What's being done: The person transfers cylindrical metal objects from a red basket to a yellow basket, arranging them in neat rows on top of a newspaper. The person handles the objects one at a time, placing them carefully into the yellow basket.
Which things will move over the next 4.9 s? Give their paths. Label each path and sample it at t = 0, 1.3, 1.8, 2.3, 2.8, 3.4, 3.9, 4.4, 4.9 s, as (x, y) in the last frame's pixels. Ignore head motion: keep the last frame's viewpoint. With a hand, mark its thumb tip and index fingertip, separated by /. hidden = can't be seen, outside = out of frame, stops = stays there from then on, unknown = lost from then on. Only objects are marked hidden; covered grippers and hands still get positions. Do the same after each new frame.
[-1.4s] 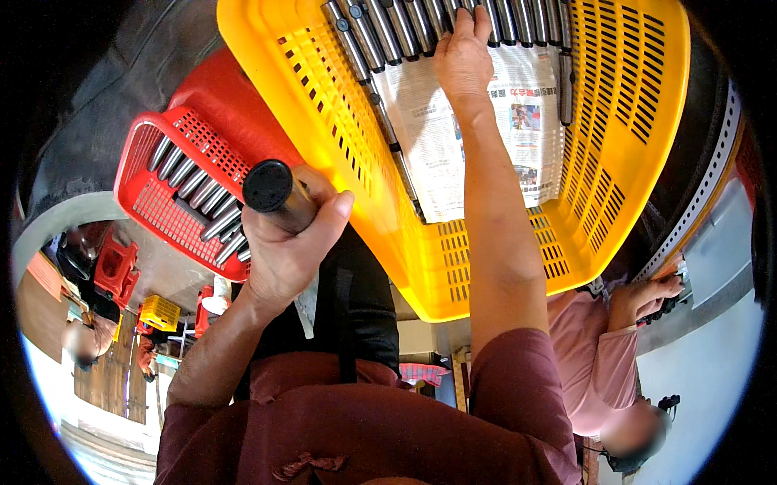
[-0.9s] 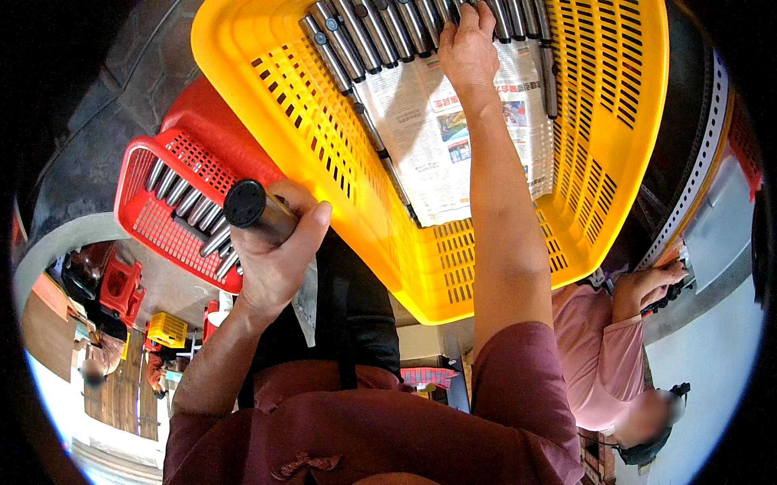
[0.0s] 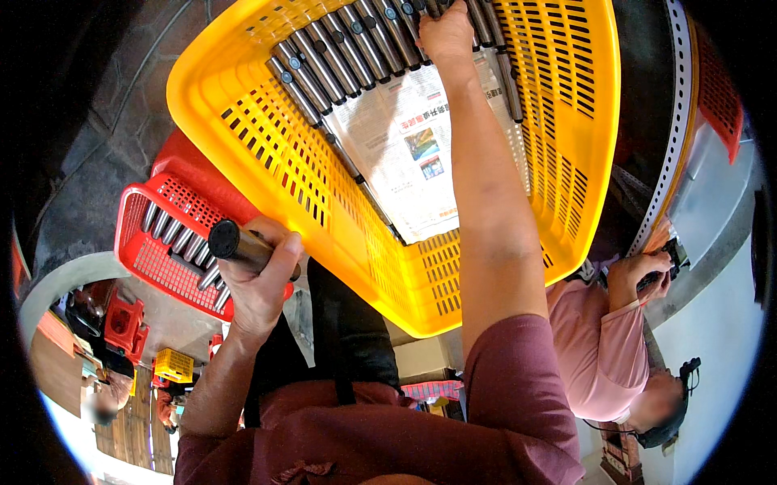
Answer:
steel tube with black ends: (249, 249) (380, 168) (343, 140) (340, 140) (343, 138) hidden hidden hidden hidden
steel tube with black ends: hidden hidden hidden hidden hidden (166, 216) (186, 199) (164, 243) (290, 391)
steel tube with black ends: hidden hidden hidden hidden hidden (155, 209) (171, 194) (147, 255) (165, 316)
left hand: (293, 238)/(283, 251) (334, 326)/(326, 267) (296, 321)/(300, 299) (299, 322)/(301, 300) (285, 320)/(288, 302) (207, 293)/(201, 280) (180, 221)/(164, 194) (162, 266)/(169, 243) (194, 326)/(195, 312)
right hand: (431, 14)/(448, 5) (379, 201)/(396, 177) (348, 158)/(362, 152) (343, 158)/(356, 146) (342, 155)/(358, 142) (416, 169)/(418, 156) (216, 286)/(209, 275) (197, 284)/(203, 269) (257, 356)/(254, 341)

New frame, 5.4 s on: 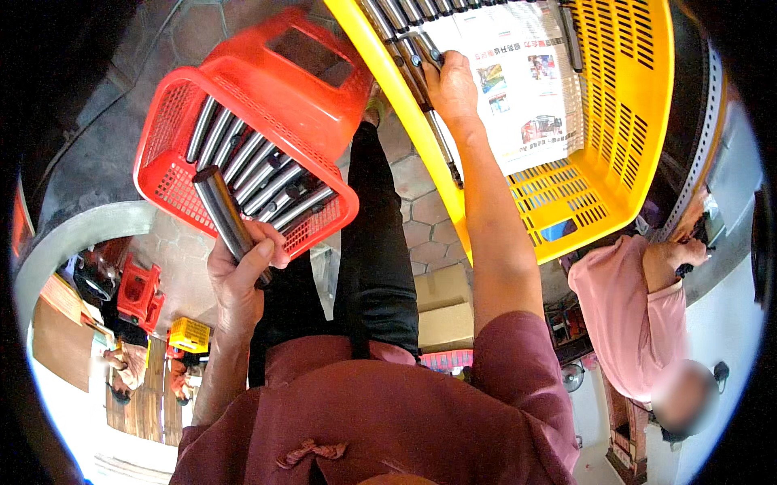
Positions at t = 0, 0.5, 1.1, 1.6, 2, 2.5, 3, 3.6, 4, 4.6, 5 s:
steel tube with black ends: (228, 222) (252, 206) (235, 231) (322, 236) (504, 95) (429, 164) (491, 97) (442, 47) (444, 49) hidden hidden
steel tube with black ends: hidden hidden (206, 138) (206, 138) (206, 138) (206, 138) (206, 138) (206, 138) (206, 138) (226, 111) (199, 171)
steel tube with black ends: hidden hidden (193, 126) (193, 126) (193, 126) (193, 126) (193, 126) (193, 126) (193, 126) (211, 97) (182, 161)
left hand: (266, 243)/(265, 244) (285, 231)/(284, 229) (237, 252)/(248, 236) (184, 210)/(197, 190) (267, 217)/(269, 196) (388, 235)/(391, 170) (378, 215)/(372, 161) (330, 222)/(331, 198) (296, 225)/(298, 204) (217, 137)/(198, 107) (196, 172)/(203, 153)
right hand: (426, 65)/(444, 60) (427, 62)/(437, 53) (295, 222)/(282, 189) (317, 266)/(335, 218) (507, 100)/(491, 100) (502, 181)/(536, 135) (488, 121)/(503, 113) (443, 63)/(452, 54) (444, 60)/(456, 49) (332, 190)/(325, 181) (231, 211)/(202, 190)

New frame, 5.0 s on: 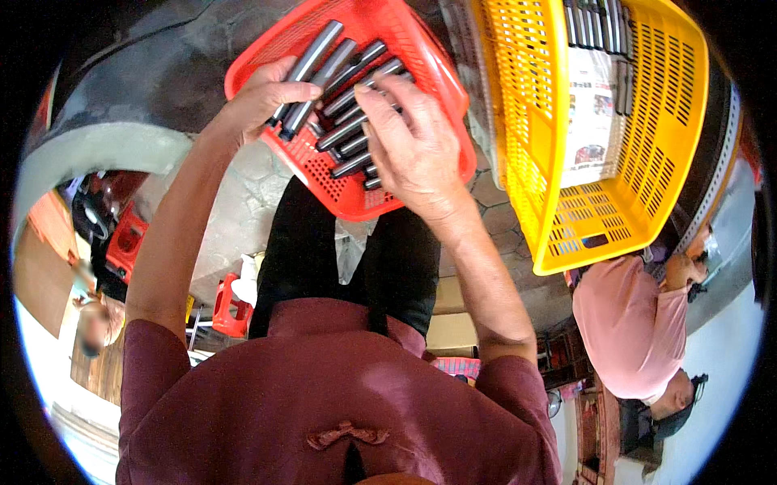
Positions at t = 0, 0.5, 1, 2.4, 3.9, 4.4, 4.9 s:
steel tube with black ends: (318, 89) (502, 162) (558, 114) (543, 76) stops
steel tube with black ends: (306, 69) (392, 119) (419, 129) (444, 140) (560, 87) (573, 105) (557, 71)
left hand: (319, 86)/(321, 75) (397, 129)/(397, 142) (425, 148)/(411, 148) (450, 174)/(426, 149) (488, 173)/(480, 166) (486, 169)/(477, 164) (483, 169)/(476, 161)
right hand: (373, 130)/(362, 93) (486, 190)/(514, 146) (581, 122)/(577, 106) (579, 111)/(577, 103) (567, 95)/(557, 70) (586, 110)/(590, 106) (552, 74)/(558, 77)

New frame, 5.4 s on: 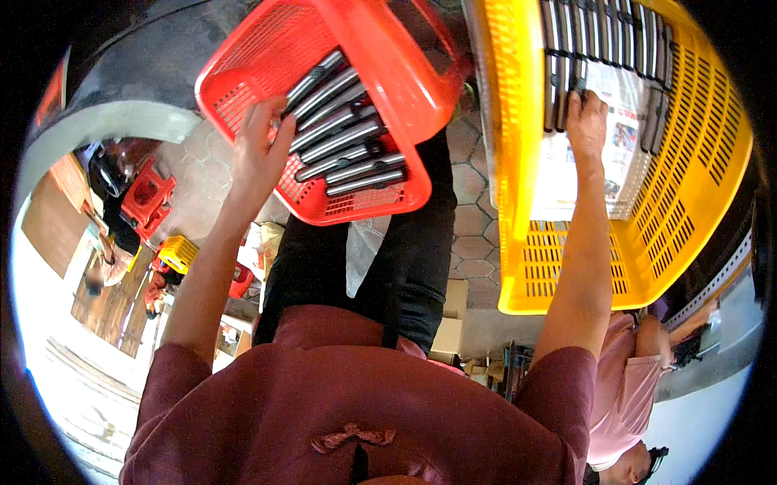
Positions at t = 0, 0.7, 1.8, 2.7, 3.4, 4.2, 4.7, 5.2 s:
steel tube with black ends: (313, 79) (327, 186) (588, 78) (589, 97) stops
left hand: (290, 118)/(285, 100) (326, 228)/(315, 198) (319, 177)/(320, 162) (319, 186)/(321, 177) (318, 184)/(319, 176) (316, 179)/(317, 168) (316, 114)/(310, 73) (314, 105)/(298, 79)
right hand: (574, 93)/(586, 93) (322, 248)/(363, 192) (585, 81)/(595, 77) (518, 121)/(540, 102) (543, 116)/(572, 106) (546, 132)/(556, 121) (564, 172)/(577, 156) (522, 133)/(537, 112)

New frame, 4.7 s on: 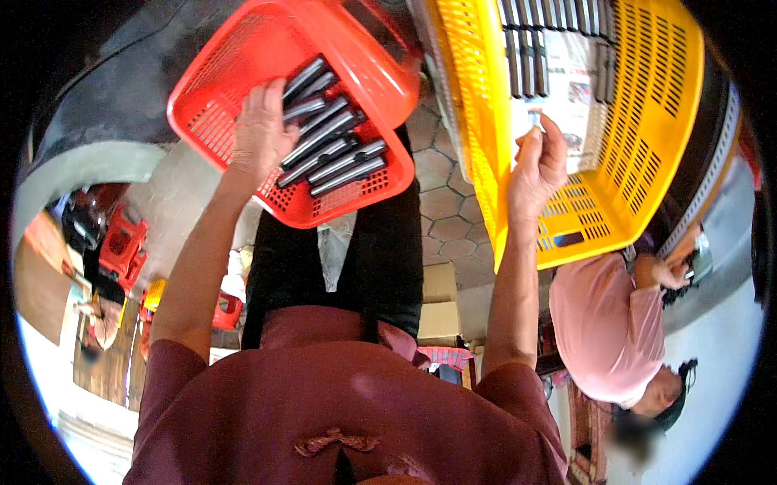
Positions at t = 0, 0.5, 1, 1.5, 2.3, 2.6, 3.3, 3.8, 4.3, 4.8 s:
steel tube with black ends: hidden hidden hidden hidden (274, 83) (313, 126) (569, 80) (549, 56) (552, 55) (551, 66)
steel tube with black ends: hidden hidden hidden hidden (256, 65) (294, 118) (438, 140) (438, 130) (447, 133) (512, 161)
steel tube with black ends: hidden hidden hidden hidden (248, 100) (275, 160) (410, 158) (426, 141) (427, 144) (480, 165)
left hand: (289, 119)/(280, 78) (286, 110)/(267, 88) (285, 107)/(263, 93) (283, 108)/(264, 85) (276, 117)/(255, 100) (336, 181)/(322, 142) (457, 190)/(449, 159) (477, 175)/(467, 153) (479, 176)/(466, 156) (531, 189)/(511, 168)
right hand: (532, 134)/(541, 118) (484, 108)/(495, 87) (481, 107)/(496, 85) (478, 105)/(495, 80) (533, 94)/(550, 91) (505, 138)/(544, 81) (559, 86)/(569, 92) (543, 56)/(552, 52) (554, 60)/(564, 55) (544, 138)/(540, 86)

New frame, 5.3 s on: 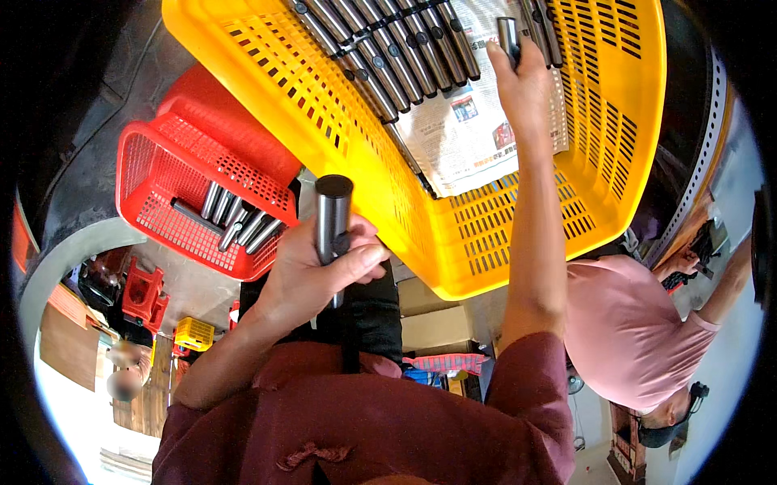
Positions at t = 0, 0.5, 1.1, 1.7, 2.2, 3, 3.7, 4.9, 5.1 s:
steel tube with black ends: (509, 41) (470, 28) (475, 37) stops
steel tube with black ends: (333, 236) (315, 217) (297, 182) (491, 31) (487, 25) (488, 32) stops
steel tube with black ends: (539, 33) (539, 33) (539, 33) (539, 33) (539, 33) (521, 14) (503, 28) stops
steel tube with black ends: (551, 32) (551, 32) (551, 32) (551, 32) (551, 32) (551, 32) (537, 13) (513, 15) (513, 8)
left hand: (373, 247)/(370, 228) (370, 242)/(360, 233) (343, 187)/(365, 145) (334, 239)/(348, 211) (221, 240)/(229, 233) (229, 243)/(235, 238) (229, 241)/(237, 236) (201, 247)/(205, 241) (199, 248)/(204, 242)
right hand: (494, 48)/(503, 51) (460, 26)/(472, 18) (331, 258)/(337, 198) (492, 47)/(504, 37) (484, 41)/(497, 35) (516, 31)/(536, 32) (527, 31)/(554, 27) (521, 30)/(532, 35) (519, 23)/(528, 23)

